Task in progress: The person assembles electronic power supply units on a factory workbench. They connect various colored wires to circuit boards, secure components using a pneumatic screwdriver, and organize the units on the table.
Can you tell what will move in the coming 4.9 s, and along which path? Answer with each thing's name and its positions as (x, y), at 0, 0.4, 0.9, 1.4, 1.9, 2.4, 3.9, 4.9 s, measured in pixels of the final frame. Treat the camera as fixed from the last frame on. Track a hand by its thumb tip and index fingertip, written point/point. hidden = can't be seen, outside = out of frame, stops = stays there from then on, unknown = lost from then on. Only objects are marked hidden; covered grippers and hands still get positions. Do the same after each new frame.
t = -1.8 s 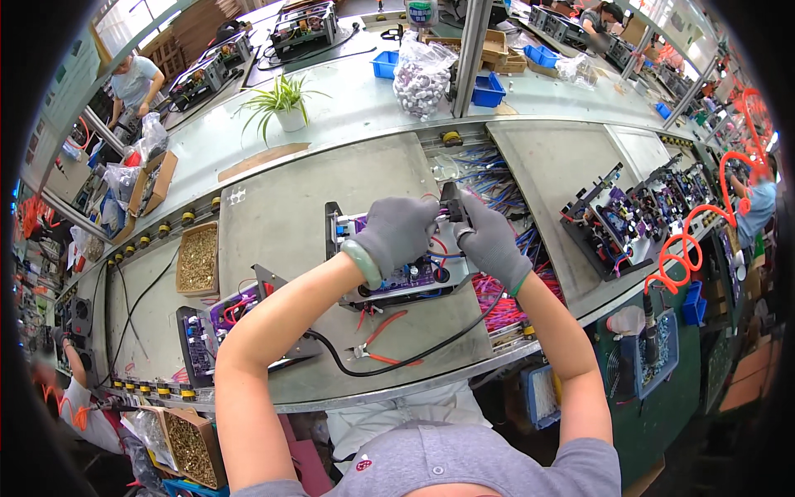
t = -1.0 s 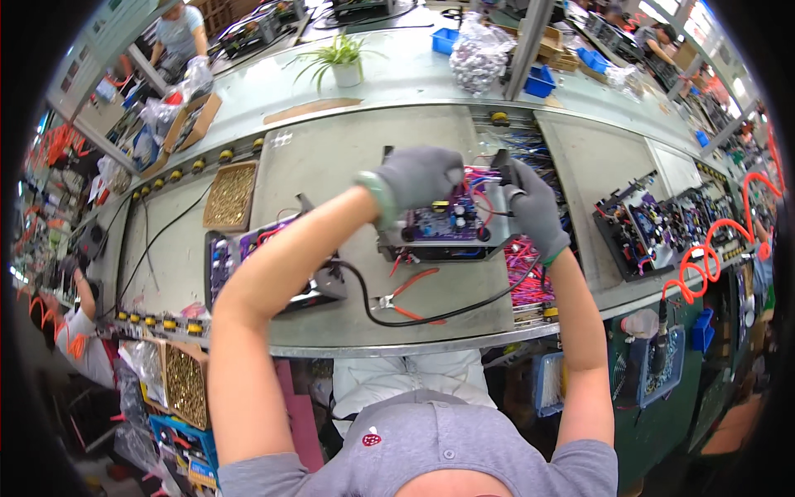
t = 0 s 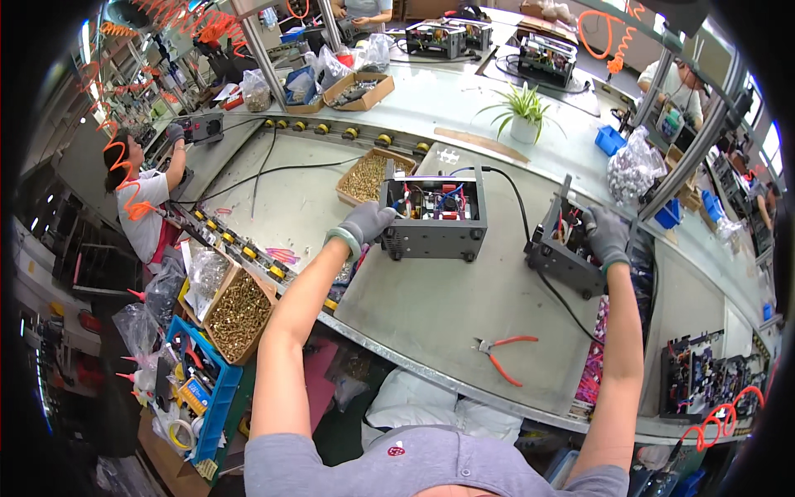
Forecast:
open power supply unit with purple circuit board: (574, 246) (561, 299) (566, 308) stops
open power supply unit with purple circuit board: (434, 214) (431, 259) (428, 283) stops
pneumatic screwdriver with orange coiled hose: hidden hidden hidden hidden (662, 482) (670, 478) (635, 397) (562, 333)
left hand: (393, 215)/(384, 223) (386, 262)/(374, 262) (259, 288)/(246, 276) (258, 299)/(253, 286) (330, 257)/(325, 245) (351, 228)/(348, 222) (515, 338)/(525, 369) (417, 251)/(413, 254)
right hand: (587, 216)/(592, 213) (584, 266)/(586, 259) (628, 290)/(626, 272) (612, 354)/(619, 326) (657, 495)/(674, 489) (653, 479)/(668, 482) (631, 400)/(635, 354) (578, 336)/(575, 284)

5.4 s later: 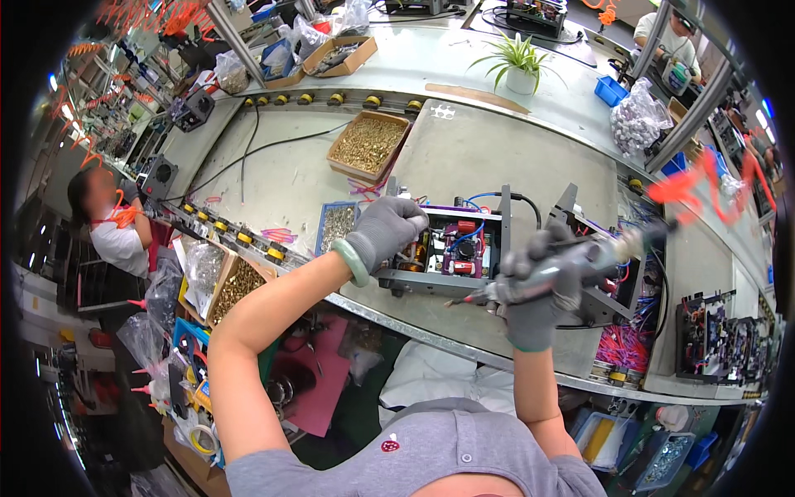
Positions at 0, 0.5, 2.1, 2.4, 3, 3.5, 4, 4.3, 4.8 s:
pneumatic screwdriver with orange coiled hose: (565, 267) (512, 238) (506, 236) (505, 239) (504, 237) (508, 232) (510, 233) (554, 224) (505, 173)
left hand: (424, 222)/(420, 223) (427, 242)/(422, 238) (391, 246)/(392, 239) (397, 250)/(388, 240) (398, 258)/(402, 242) (395, 258)/(398, 242) (418, 231)/(418, 223) (414, 232)/(418, 228) (417, 230)/(415, 229)
right hand: (576, 269)/(552, 223) (517, 237)/(489, 210) (499, 237)/(476, 211) (498, 236)/(476, 210) (499, 237)/(473, 210) (499, 238)/(475, 215) (507, 232)/(484, 206) (554, 227)/(523, 188) (453, 180)/(470, 162)

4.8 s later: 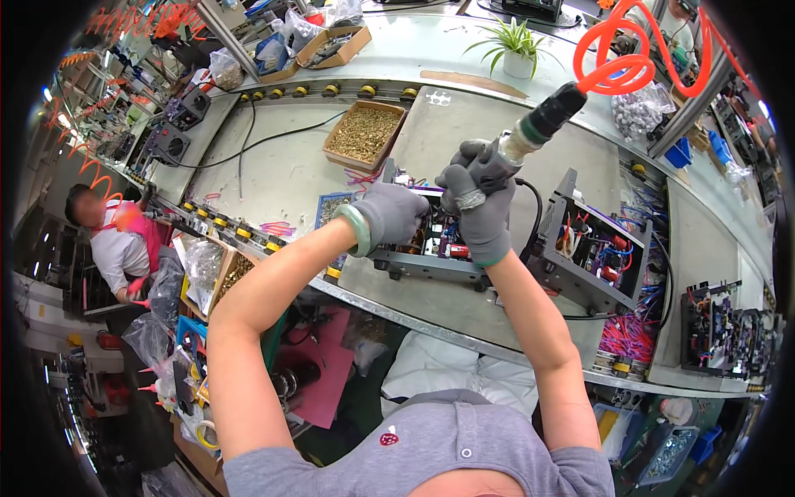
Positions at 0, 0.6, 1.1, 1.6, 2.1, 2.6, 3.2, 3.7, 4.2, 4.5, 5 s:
pneumatic screwdriver with orange coiled hose: (499, 159) (459, 140) (434, 140) (579, 314) (598, 311) (619, 312) (611, 297) (599, 286) (580, 246) (503, 203) (416, 196)
left hand: (413, 219)/(411, 218) (424, 219)/(423, 207) (336, 248)/(353, 243) (441, 287)/(456, 285) (460, 288)/(477, 303) (410, 239)/(403, 239) (375, 194)/(378, 191) (418, 241)/(414, 238) (400, 253)/(395, 251) (404, 251)/(397, 249) (412, 253)/(424, 230)
right hand: (444, 167)/(462, 149) (410, 166)/(425, 146) (400, 174)/(409, 145) (587, 336)/(568, 261) (576, 338)/(571, 254) (617, 324)/(622, 251) (604, 303)/(602, 248) (583, 294)/(582, 244) (564, 262)/(556, 196) (438, 220)/(455, 184) (373, 231)/(382, 191)

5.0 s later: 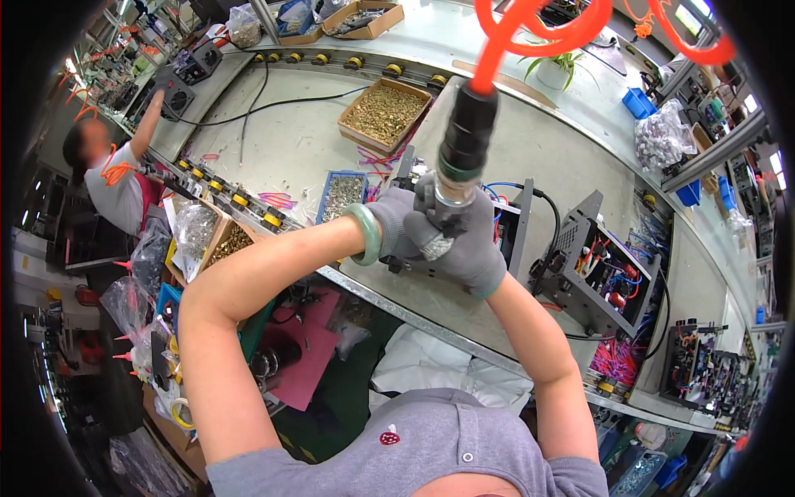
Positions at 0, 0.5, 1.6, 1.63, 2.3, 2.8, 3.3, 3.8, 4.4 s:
pneumatic screwdriver with orange coiled hose: (453, 193) (631, 304) (680, 387) (682, 386) (645, 290) (651, 294) (656, 294) (699, 318) (675, 254)
left hand: (425, 247)/(440, 225) (368, 266)/(384, 266) (595, 308)/(601, 316) (599, 296)/(602, 303) (581, 258)/(571, 257) (577, 269)/(578, 249) (583, 258)/(570, 248) (575, 253)/(573, 244) (577, 252)/(577, 247)
right hand: (401, 223)/(416, 180) (566, 320)/(571, 240) (687, 391)/(691, 356) (689, 391)/(693, 356) (662, 280)/(651, 267) (664, 286)/(655, 271) (663, 288)/(656, 273) (695, 303)/(693, 279) (647, 235)/(656, 232)

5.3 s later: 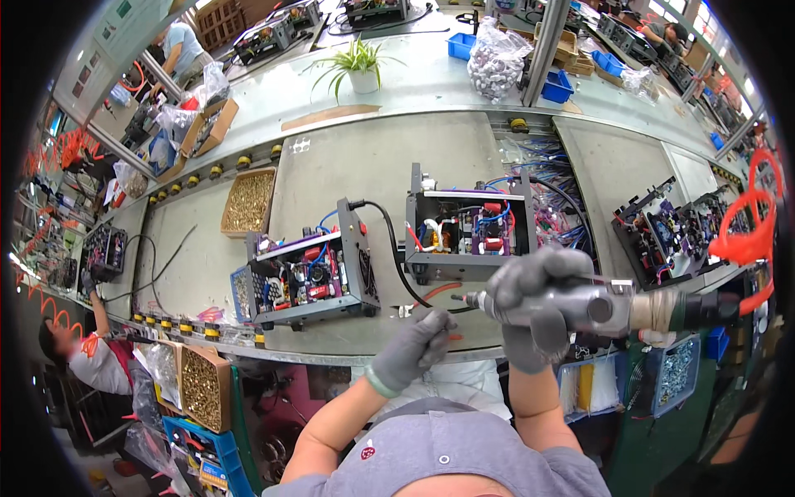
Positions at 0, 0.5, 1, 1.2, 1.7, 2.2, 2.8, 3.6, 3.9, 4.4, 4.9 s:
open power supply unit with purple circuit board: (467, 230) (467, 230) (467, 230) (467, 230) (467, 230) (467, 230) (467, 230) (467, 230) (467, 230) (468, 215) (403, 160)
open power supply unit with purple circuit board: (311, 271) (311, 271) (311, 271) (311, 271) (311, 271) (311, 271) (311, 271) (311, 271) (311, 271) (305, 245) (254, 229)
pneumatic screwdriver with orange coiled hose: (590, 307) (572, 324) (605, 299) (602, 296) (616, 273) (562, 217) (508, 199) (497, 230) (450, 230) (432, 205) (449, 193)
left hand: (438, 309)/(450, 325) (436, 293)/(460, 307) (415, 243)/(408, 236) (451, 238)/(446, 233) (439, 247)/(431, 244) (443, 249)/(436, 248) (454, 248)/(450, 242) (182, 350)/(184, 348) (225, 303)/(211, 295) (268, 219)/(270, 205) (235, 269)/(207, 258)
right hand: (578, 326)/(558, 257) (556, 354)/(552, 280) (630, 296)/(616, 248) (623, 294)/(613, 247) (614, 270)/(606, 231) (514, 217)/(526, 187) (449, 216)/(468, 189) (490, 203)/(472, 195) (437, 186)/(423, 193) (420, 184)/(420, 183) (432, 211)/(431, 189)

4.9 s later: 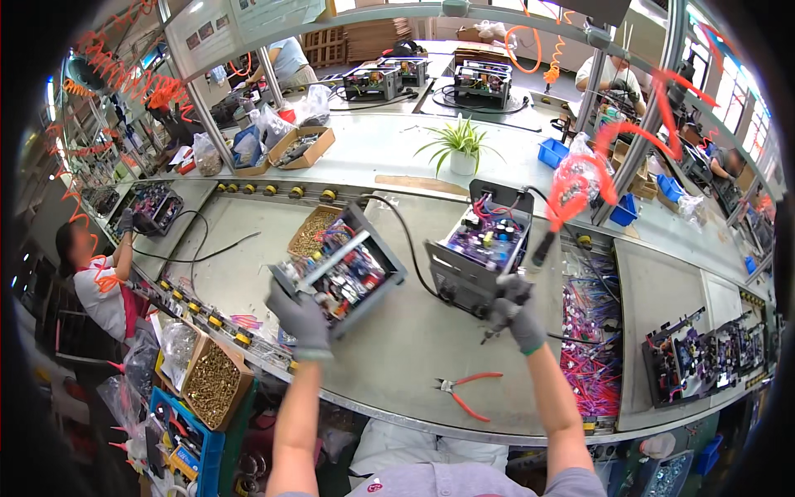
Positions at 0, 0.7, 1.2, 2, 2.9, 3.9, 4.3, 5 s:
open power supply unit with purple circuit board: (482, 251) (523, 269) (519, 264) stops
open power supply unit with purple circuit board: (340, 270) (394, 316) (423, 259) (427, 264) stops
pneumatic screwdriver with orange coiled hose: (515, 292) (574, 310) (473, 358) (462, 415) (475, 412) (448, 426) (450, 427) (437, 396)
left hand: (299, 296)/(275, 274) (374, 383)/(345, 348) (433, 316)/(397, 287) (307, 315)/(305, 313) (421, 357)/(416, 355) (400, 352)/(406, 365) (409, 351)/(411, 364) (390, 277)/(406, 282)
right hand: (497, 305)/(500, 284) (566, 304)/(573, 292) (445, 359)/(453, 341) (458, 404)/(449, 398) (471, 411)/(467, 398) (445, 439)/(441, 407) (442, 441)/(448, 403) (427, 383)/(422, 375)

